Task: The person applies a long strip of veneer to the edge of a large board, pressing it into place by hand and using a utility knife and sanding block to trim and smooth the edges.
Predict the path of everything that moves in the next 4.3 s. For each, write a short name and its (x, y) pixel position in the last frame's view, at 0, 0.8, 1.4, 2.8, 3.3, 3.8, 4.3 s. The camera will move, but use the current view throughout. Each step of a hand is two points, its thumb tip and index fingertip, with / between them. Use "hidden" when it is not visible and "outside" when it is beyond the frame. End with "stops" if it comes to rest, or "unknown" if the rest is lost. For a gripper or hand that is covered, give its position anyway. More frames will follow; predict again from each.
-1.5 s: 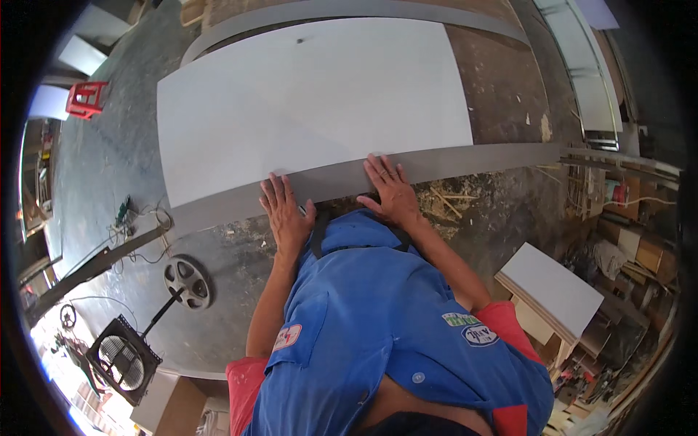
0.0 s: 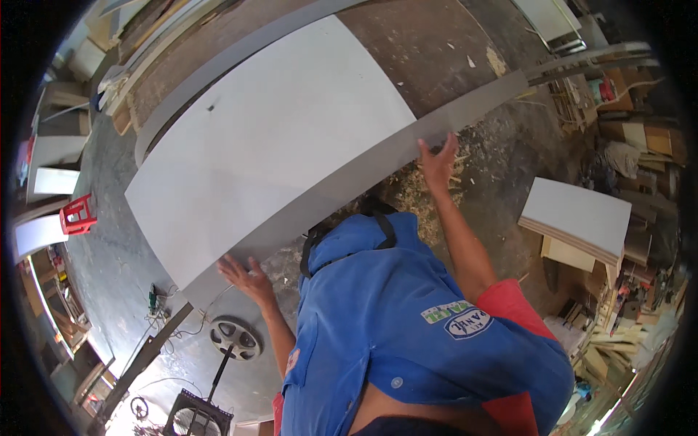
long grey veneer strip: (351, 180) (316, 200) (319, 199) (317, 200) (322, 190) stops
left hand: (253, 258)/(226, 254) (198, 294)/(199, 292) (198, 287)/(197, 287) (219, 275)/(222, 273) (216, 264)/(217, 264) (275, 301)/(278, 301) (261, 328)/(260, 324)
right hand: (419, 142)/(446, 133) (446, 127)/(442, 128) (443, 125)/(437, 129) (410, 139)/(403, 142) (408, 134)/(404, 140) (412, 154)/(404, 163) (222, 264)/(234, 264)

